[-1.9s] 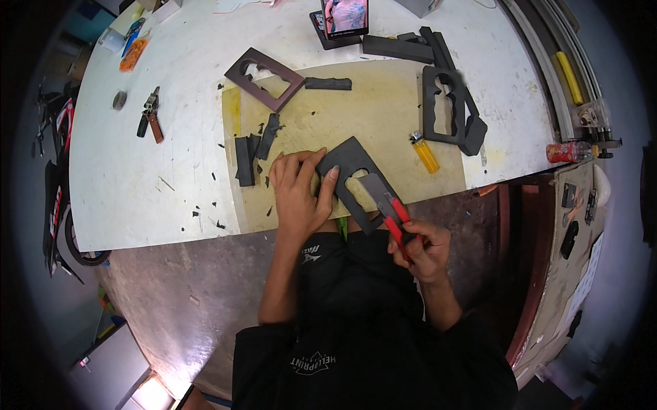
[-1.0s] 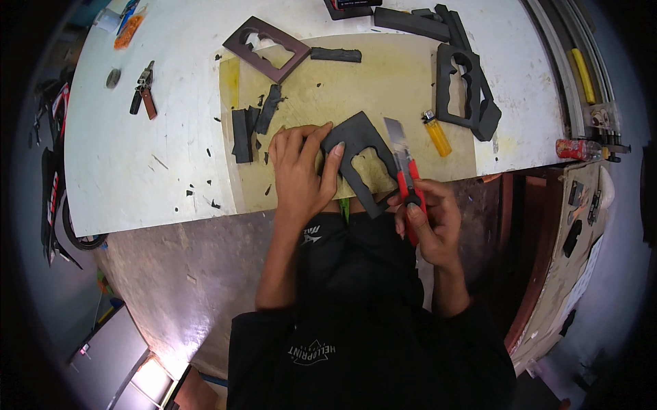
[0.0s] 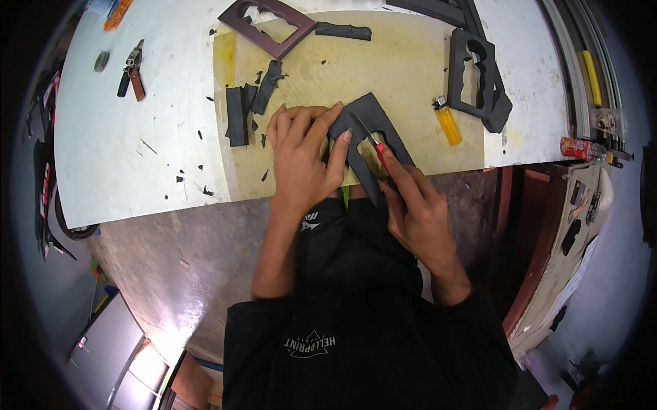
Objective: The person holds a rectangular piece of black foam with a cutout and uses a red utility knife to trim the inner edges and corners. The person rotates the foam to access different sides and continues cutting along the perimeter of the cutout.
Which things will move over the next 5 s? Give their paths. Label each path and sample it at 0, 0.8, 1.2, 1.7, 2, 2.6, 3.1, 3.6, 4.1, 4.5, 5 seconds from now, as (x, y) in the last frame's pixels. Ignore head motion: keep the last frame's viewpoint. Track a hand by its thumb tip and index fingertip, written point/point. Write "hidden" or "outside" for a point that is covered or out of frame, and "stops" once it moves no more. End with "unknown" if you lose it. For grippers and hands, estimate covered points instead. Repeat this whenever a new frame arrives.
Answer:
red utility knife: (382, 152) (378, 149) (376, 148) (375, 149) (383, 159) (388, 156) (382, 150) (382, 150) (387, 160) (395, 176) (385, 150)
left hand: (341, 134)/(340, 108) (343, 136)/(341, 108) (345, 137)/(343, 109) (345, 137)/(346, 106) (345, 137)/(344, 107) (346, 140)/(344, 108) (347, 141)/(343, 108) (345, 139)/(347, 104) (347, 139)/(346, 106) (345, 137)/(346, 104) (347, 140)/(347, 120)
right hand: (389, 187)/(385, 151) (388, 189)/(382, 149) (393, 191)/(380, 150) (390, 187)/(378, 153) (396, 200)/(386, 164) (392, 188)/(392, 155) (389, 183)/(386, 149) (392, 189)/(385, 150) (403, 198)/(393, 160) (412, 211)/(403, 175) (394, 180)/(390, 148)

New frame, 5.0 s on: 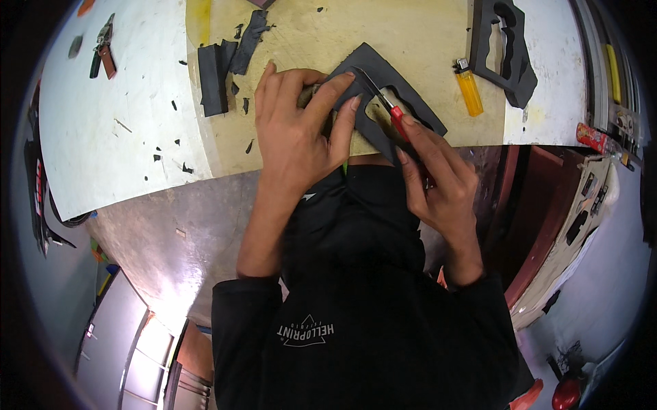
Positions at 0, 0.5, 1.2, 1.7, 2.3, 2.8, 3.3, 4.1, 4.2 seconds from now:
red utility knife: (396, 115) (394, 116) (391, 114) (415, 144) (394, 116) (389, 110) (403, 132) (394, 116) (394, 116)
right hand: (404, 151)/(404, 114) (403, 153)/(399, 115) (407, 159)/(398, 115) (425, 184)/(423, 142) (405, 153)/(400, 114) (411, 162)/(395, 112) (417, 181)/(407, 141) (404, 153)/(399, 118) (403, 154)/(398, 119)

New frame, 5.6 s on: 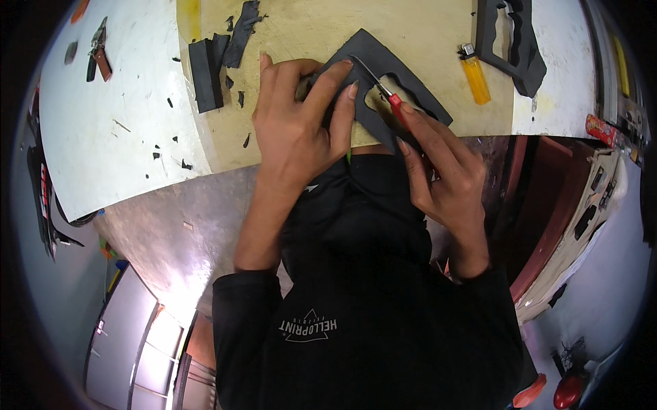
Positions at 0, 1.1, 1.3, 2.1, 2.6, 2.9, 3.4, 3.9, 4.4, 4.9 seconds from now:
black foam frame with cutout: (385, 92) (385, 92) (386, 92) (375, 107) stops
red utility knife: (395, 102) (388, 99) (397, 110) (413, 117) (394, 118) (393, 116) (393, 113) (395, 121) (413, 151) (399, 117)
left hand: (346, 90)/(348, 66) (342, 87)/(346, 65) (345, 86)/(346, 66) (343, 77)/(344, 52) (346, 93)/(347, 58) (345, 93)/(347, 58) (344, 93)/(346, 59) (342, 89)/(344, 58) (346, 91)/(346, 59) (349, 93)/(347, 59)
right hand: (406, 143)/(401, 106) (410, 149)/(393, 104) (417, 161)/(401, 118) (409, 157)/(420, 118) (395, 160)/(399, 120) (396, 159)/(396, 119) (404, 162)/(394, 117) (407, 169)/(399, 126) (422, 196)/(422, 154) (405, 159)/(403, 118)

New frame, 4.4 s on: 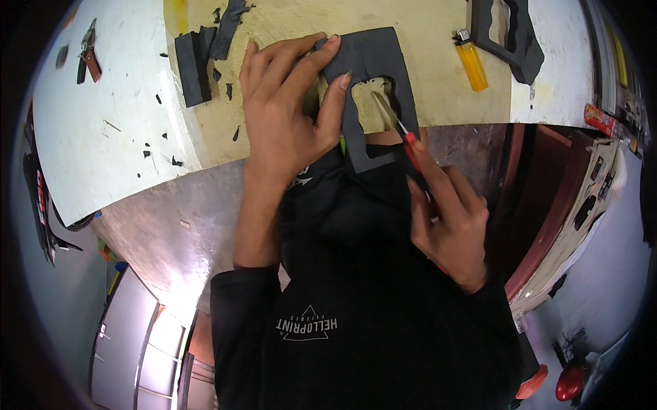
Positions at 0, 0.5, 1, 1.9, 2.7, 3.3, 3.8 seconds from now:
red utility knife: (410, 140) (394, 104) (385, 100) (395, 106) (385, 100) (379, 96) (414, 141)
right hand: (420, 186)/(419, 142) (402, 148)/(398, 105) (400, 151)/(387, 103) (406, 153)/(401, 108) (398, 155)/(391, 102) (397, 149)/(383, 96) (418, 185)/(426, 136)

